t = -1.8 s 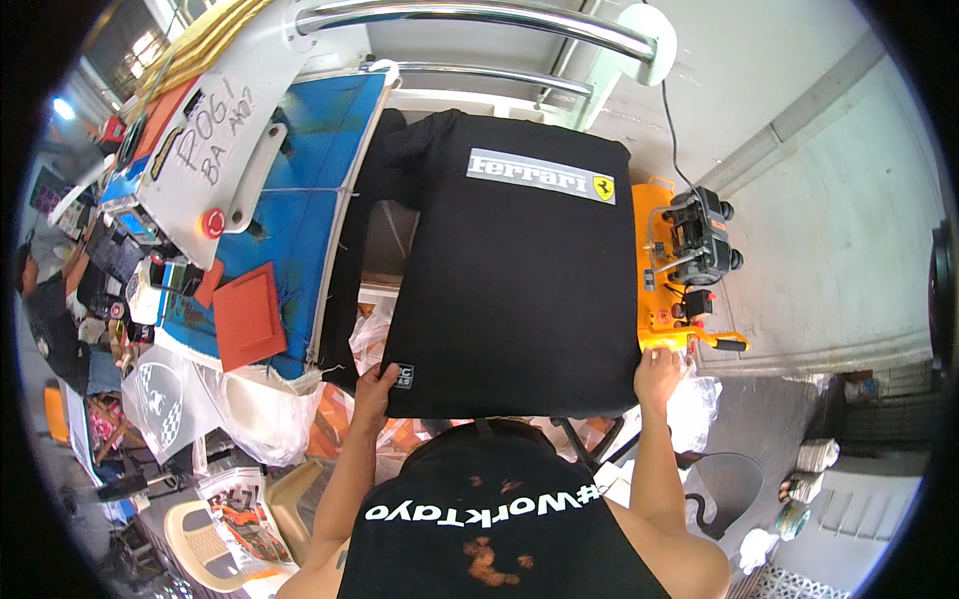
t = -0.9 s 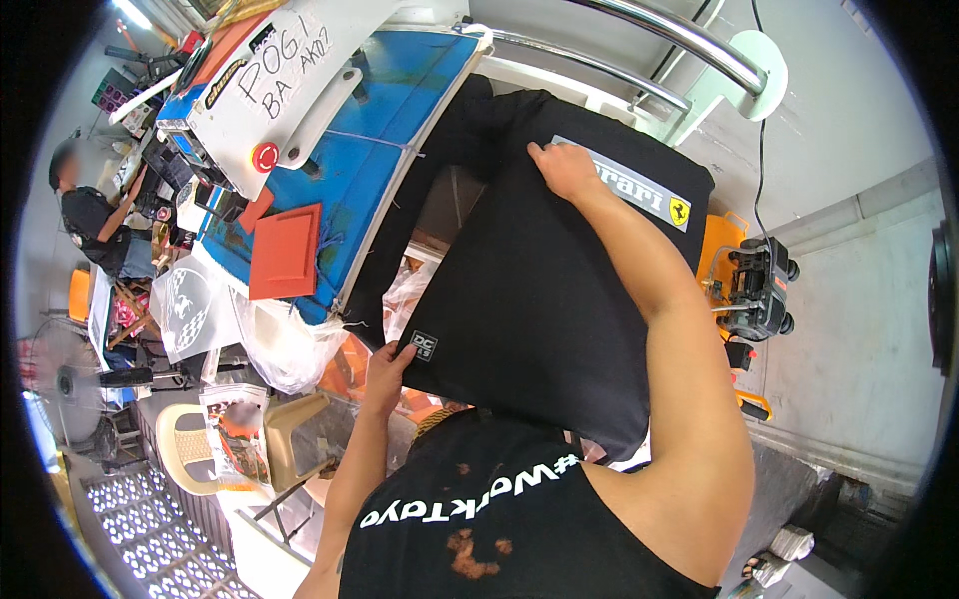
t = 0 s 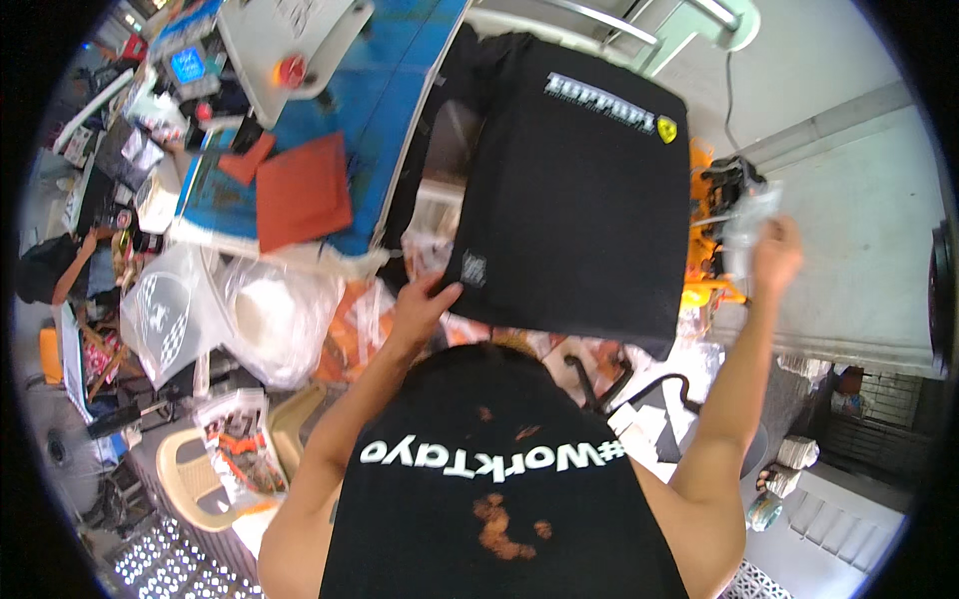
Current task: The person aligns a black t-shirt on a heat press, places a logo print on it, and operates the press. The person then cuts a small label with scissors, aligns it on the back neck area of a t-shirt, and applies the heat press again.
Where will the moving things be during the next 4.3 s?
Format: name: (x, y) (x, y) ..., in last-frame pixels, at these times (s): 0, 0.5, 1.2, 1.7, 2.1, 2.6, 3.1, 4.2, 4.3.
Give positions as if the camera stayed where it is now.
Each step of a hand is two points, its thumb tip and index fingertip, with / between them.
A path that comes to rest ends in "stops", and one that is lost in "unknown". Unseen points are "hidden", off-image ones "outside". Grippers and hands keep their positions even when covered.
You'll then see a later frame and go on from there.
black Ferrari t-shirt: (577, 202) (586, 197) (521, 143) stops
heat press head with blue plate: (322, 112) (322, 112) (322, 90) (356, 98) (401, 141) (508, 125) (577, 133) (598, 149) (598, 150)
long clear transfer film strip: (749, 225) (575, 303) (558, 337) (547, 358) (394, 338) (291, 319) (277, 302) hidden hidden
left hand: (455, 290)/(454, 277) (462, 284)/(471, 266) (256, 130)/(232, 125) (431, 240)/(411, 194) (477, 440)/(480, 431) (280, 333)/(283, 336) (291, 318)/(295, 323) (204, 248)/(215, 240) (202, 247)/(211, 240)
right hand: (768, 227)/(767, 221) (494, 256)/(501, 251) (547, 449)/(549, 451) (578, 376)/(578, 367) (486, 373)/(488, 367) (480, 160)/(655, 136) (583, 136)/(750, 174) (673, 143)/(781, 166) (675, 141)/(778, 166)

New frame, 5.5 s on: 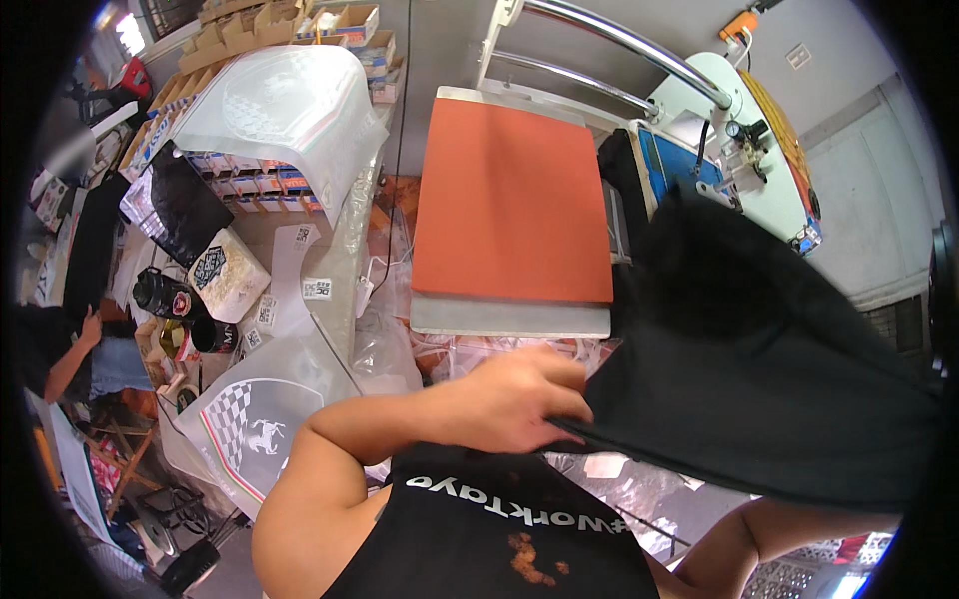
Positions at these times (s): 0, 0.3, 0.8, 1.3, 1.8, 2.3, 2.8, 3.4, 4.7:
black Ferrari t-shirt: (742, 374) (614, 379) (489, 352) (492, 338) (489, 278) (467, 245) (486, 256) stops
left hand: (557, 426)/(584, 411) (410, 323)/(423, 303) (350, 311)/(358, 299) (356, 320)/(363, 310) (287, 211)/(291, 213) (354, 147)/(342, 145) (407, 163)/(410, 157) (398, 291)/(391, 300) (495, 252)/(499, 225)
right hand: (900, 408)/(902, 398) (838, 368)/(839, 358) (652, 356)/(655, 355) (626, 344)/(630, 339) (634, 272)/(634, 264) (561, 175)/(566, 175) (575, 355)/(574, 359) (550, 361)/(546, 359) (545, 243)/(560, 229)

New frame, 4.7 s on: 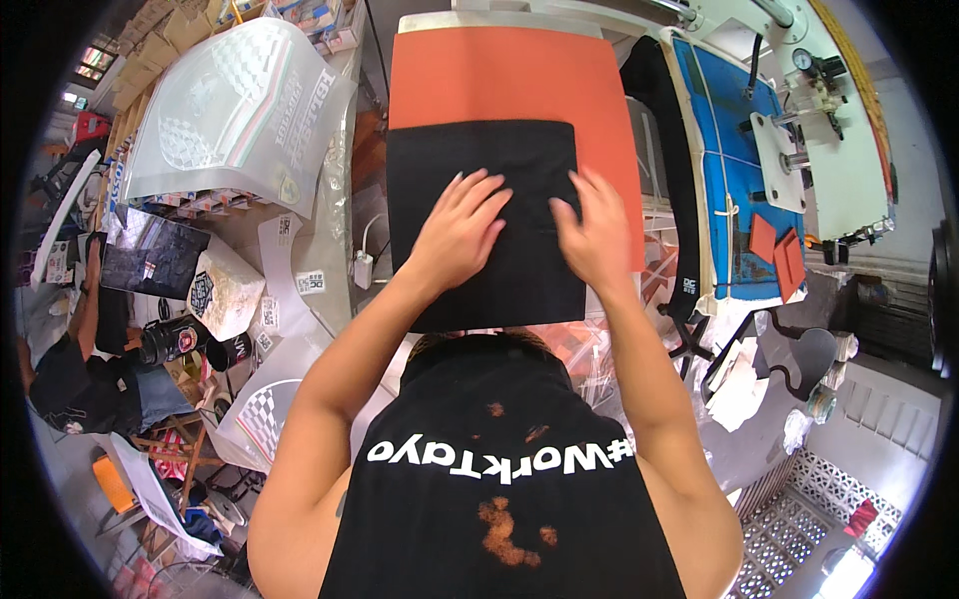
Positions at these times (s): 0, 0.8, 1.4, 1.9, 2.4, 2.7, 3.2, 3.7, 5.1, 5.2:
small DC logo label: hidden hidden hidden (198, 295) (209, 277) (209, 275) (489, 228) (547, 178) (543, 168) (544, 168)
left hand: (496, 226)/(497, 192) (389, 130)/(400, 141) (385, 206)/(388, 208) (225, 298)/(223, 296) (208, 282)/(195, 276) (200, 281)/(193, 279) (473, 237)/(471, 230) (521, 208)/(523, 190) (527, 211)/(538, 181) (525, 208)/(536, 180)
right hand: (559, 207)/(579, 185) (562, 326)/(562, 318) (574, 336)/(575, 329) (604, 331)/(599, 321) (593, 335)/(591, 332) (599, 346)/(597, 346) (545, 263)/(540, 264) (558, 183)/(557, 190) (555, 200)/(558, 174) (549, 204)/(555, 176)

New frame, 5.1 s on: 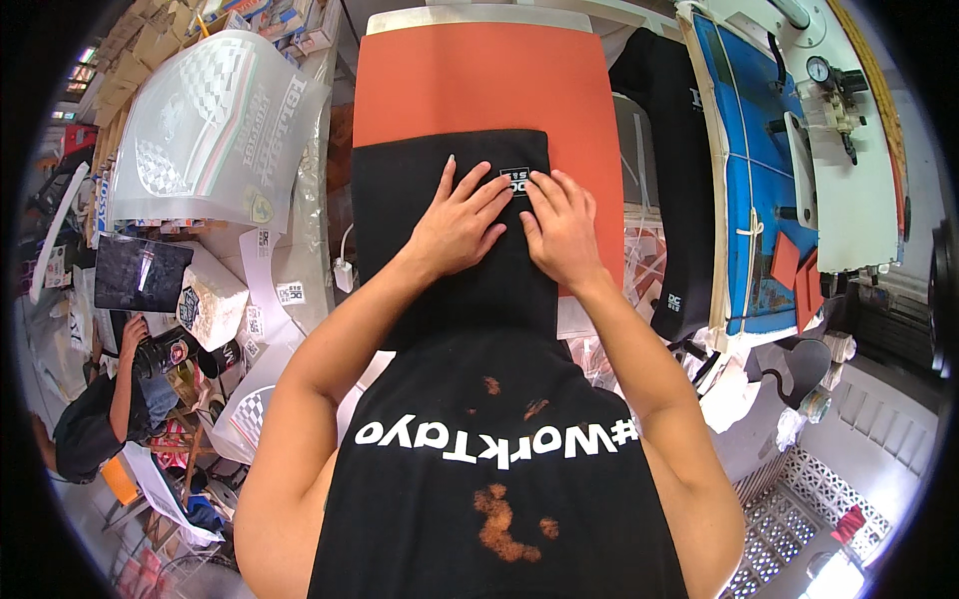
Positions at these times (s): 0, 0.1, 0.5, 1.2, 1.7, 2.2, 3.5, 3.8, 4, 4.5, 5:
heat press head with blue plate: (776, 177) (776, 177) (776, 177) (776, 177) (776, 177) (776, 177) (776, 177) (770, 170) (768, 173) (698, 173) (573, 192)
left hand: (498, 226)/(510, 194) (496, 223)/(507, 193) (487, 220)/(499, 195) (480, 215)/(495, 191) (479, 215)/(493, 190) (480, 215)/(492, 189) (486, 211)/(488, 196) (484, 210)/(488, 196) (486, 206)/(493, 193) (473, 202)/(475, 189) (312, 307)/(309, 296)

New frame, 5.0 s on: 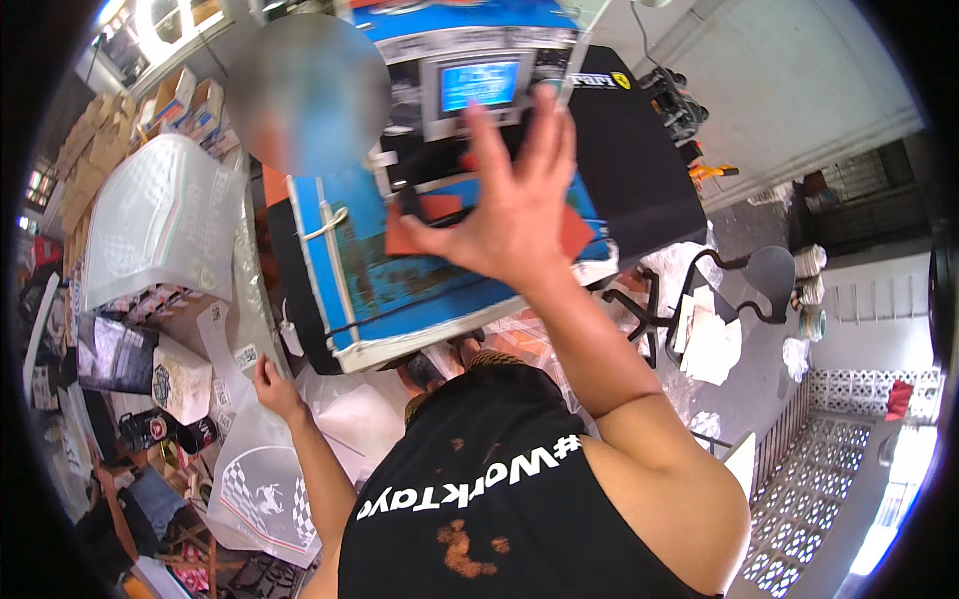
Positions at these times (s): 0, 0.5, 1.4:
black Ferrari t-shirt: (629, 157) (630, 161) (794, 277)
heat press head with blue plate: (435, 180) (400, 182) (400, 182)
left hand: (266, 363)/(262, 355) (508, 364)/(501, 363) (676, 367)/(669, 353)
right hand: (427, 216)/(472, 105) (653, 232)/(653, 228) (704, 346)/(663, 332)

